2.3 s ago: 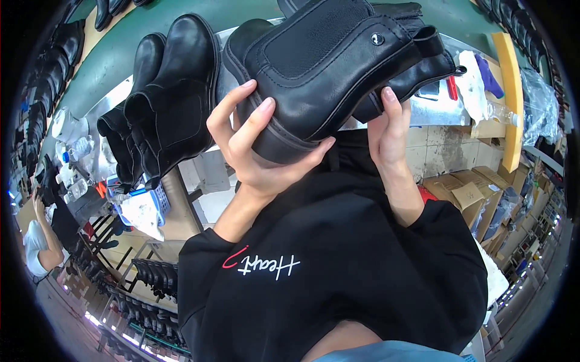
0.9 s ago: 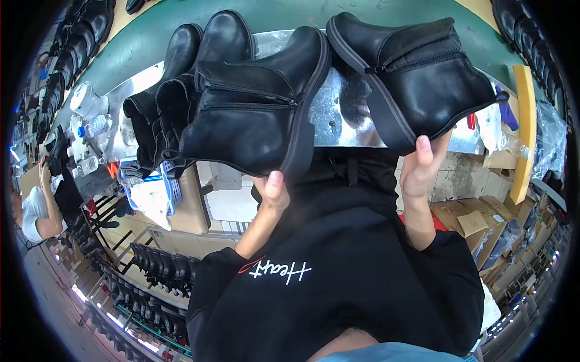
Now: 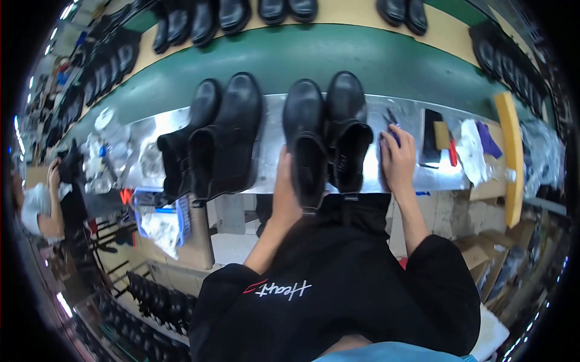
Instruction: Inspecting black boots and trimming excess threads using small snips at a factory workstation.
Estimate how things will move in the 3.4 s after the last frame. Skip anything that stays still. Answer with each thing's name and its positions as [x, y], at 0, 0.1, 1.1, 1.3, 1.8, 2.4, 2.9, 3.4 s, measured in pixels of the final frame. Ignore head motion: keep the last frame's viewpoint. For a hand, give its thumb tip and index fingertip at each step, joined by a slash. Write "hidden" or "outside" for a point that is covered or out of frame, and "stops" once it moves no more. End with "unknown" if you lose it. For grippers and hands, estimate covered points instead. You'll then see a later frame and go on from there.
black ankle boot: [305, 140] [310, 141] [300, 133] [301, 121] [395, 50] [485, 40] [467, 44] [465, 39]
black ankle boot: [348, 131] [348, 131] [348, 131] [355, 116] outside [462, 18] [452, 26] [447, 22]
purple-handled thread snips: [392, 129] [402, 133] [415, 139] stops
left hand: [323, 191]/[290, 153] [325, 192]/[293, 152] [313, 186]/[290, 156] [310, 182]/[283, 150] [329, 105]/[320, 103] [389, 116]/[378, 117] stops
right hand: [388, 145]/[388, 134] [400, 144]/[399, 136] [322, 183]/[322, 177] [322, 175]/[317, 170] [436, 26]/[436, 16] outside [469, 10]/[465, 8] [461, 8]/[465, 12]

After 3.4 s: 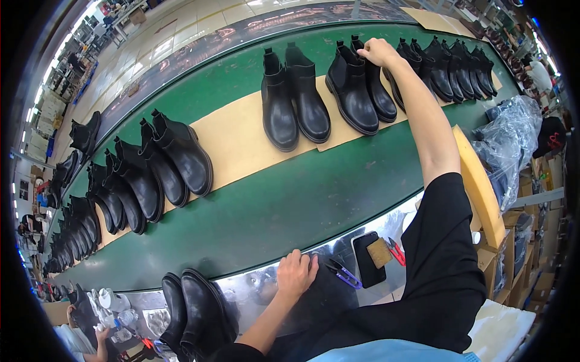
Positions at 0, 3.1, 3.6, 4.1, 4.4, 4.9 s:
black ankle boot: [380, 89] [370, 76] stops
black ankle boot: hidden [266, 295] [264, 295] [264, 295] [263, 301] [273, 309]
black ankle boot: hidden [294, 308] [299, 302] [299, 302] [299, 303] [304, 301]
right hand: [362, 54]/[369, 53] [298, 313]/[298, 309] [318, 313]/[301, 317] [331, 305]/[335, 292] [326, 305]/[330, 289] [329, 286]/[328, 272]

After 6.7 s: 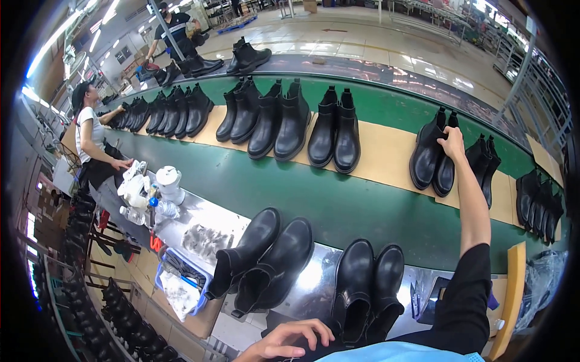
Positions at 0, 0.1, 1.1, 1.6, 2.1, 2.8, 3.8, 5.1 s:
black ankle boot: [427, 151] [426, 149] [220, 361] [226, 358] [235, 353] [246, 350] outside [277, 335]
black ankle boot: [446, 165] [447, 163] outside outside [264, 358] [269, 349] [251, 360] outside
left hand: [301, 358]/[317, 348] [306, 355]/[314, 350] [217, 303]/[261, 267] [237, 295]/[277, 270] [237, 294]/[278, 271] [234, 297]/[280, 275] unknown
right hand: [441, 141]/[447, 133] [442, 140]/[448, 133] outside outside outside outside outside [297, 355]/[304, 339]

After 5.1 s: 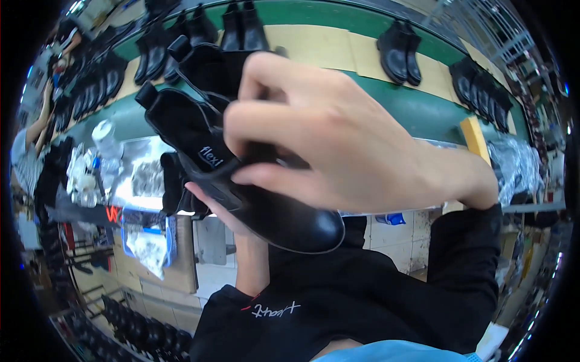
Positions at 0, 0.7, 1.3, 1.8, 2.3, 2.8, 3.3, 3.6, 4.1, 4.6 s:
black ankle boot: [231, 181] [235, 163] [246, 175] [261, 226] [278, 218] [278, 218] [264, 226] [263, 228] [267, 233] [268, 236]
black ankle boot: [213, 72] [352, 24] [303, 36] hidden hidden hidden hidden hidden hidden hidden
purple-handled thread snips: hidden [366, 163] [366, 163] [366, 163] [386, 159] [293, 230] [281, 206] [281, 208] [286, 215] [284, 215]
left hand: [190, 186]/[227, 134] [217, 153]/[254, 119] [251, 164]/[291, 142] [262, 212]/[274, 205] [250, 215]/[248, 213] [253, 189]/[266, 177] [248, 202]/[250, 195] [249, 207]/[252, 199] [254, 215]/[258, 203] [256, 223]/[259, 207]
right hand: [259, 178]/[255, 135] [357, 5]/[355, 0] [271, 99]/[251, 71] [380, 166]/[388, 152] [391, 165]/[394, 156] [313, 242]/[299, 221] [280, 212]/[278, 198] [283, 221]/[280, 204] [288, 230]/[284, 211] [289, 231]/[286, 215]

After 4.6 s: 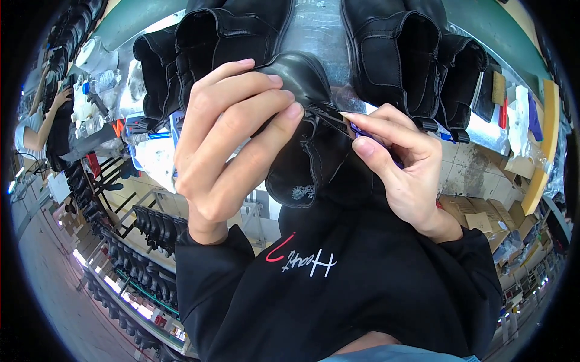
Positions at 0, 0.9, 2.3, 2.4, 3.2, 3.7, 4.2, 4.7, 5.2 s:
black ankle boot: [308, 136] [312, 135] [336, 126] [335, 122] [330, 119] [344, 91] [358, 94] [342, 77] [340, 87]
purple-handled thread snips: [352, 129] [351, 128] [399, 129] [399, 132] [457, 185] [496, 84] [488, 98] [432, 167] [422, 66]
left hand: [290, 131]/[296, 103] [291, 131]/[292, 102] [310, 82]/[328, 53] [307, 86]/[326, 48] [298, 114]/[335, 105] [282, 130]/[313, 111] [293, 128]/[319, 108] [301, 111]/[321, 92] [275, 116]/[250, 93]
right hand: [349, 149]/[347, 117] [353, 146]/[347, 122] [357, 135]/[385, 139] [354, 138]/[383, 142] [378, 186]/[415, 185] [493, 80]/[491, 80] [472, 78]/[479, 71] [408, 96]/[429, 110] [374, 74]/[408, 91]

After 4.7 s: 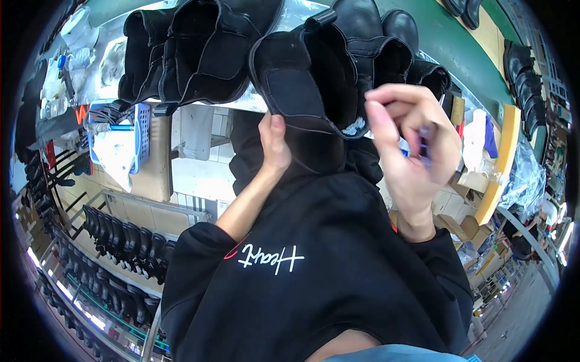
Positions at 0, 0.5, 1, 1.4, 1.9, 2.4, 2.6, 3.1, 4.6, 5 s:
black ankle boot: [308, 91] [309, 101] [317, 131] [305, 127] [278, 146] [308, 198] [311, 199] [308, 201] [292, 131] [305, 75]
purple-handled thread snips: [424, 143] [407, 72] [396, 126] [389, 126] [385, 140] [397, 128] [397, 121] [393, 126] hidden [427, 98]
left hand: [270, 116]/[289, 101] [255, 113]/[239, 85] [326, 104]/[339, 88] [337, 87]/[329, 77] [280, 106]/[273, 105] [291, 117]/[292, 117] [298, 117]/[300, 112] [297, 118]/[299, 111] [314, 69]/[305, 61] [352, 35]/[339, 23]
right hand: [380, 108]/[398, 121] [351, 87]/[379, 104] [355, 115]/[369, 115] [363, 176]/[396, 95] [368, 173]/[390, 92] [381, 169]/[410, 92] [383, 157]/[408, 94] [383, 154]/[406, 101] [475, 86]/[478, 79] [422, 92]/[431, 85]

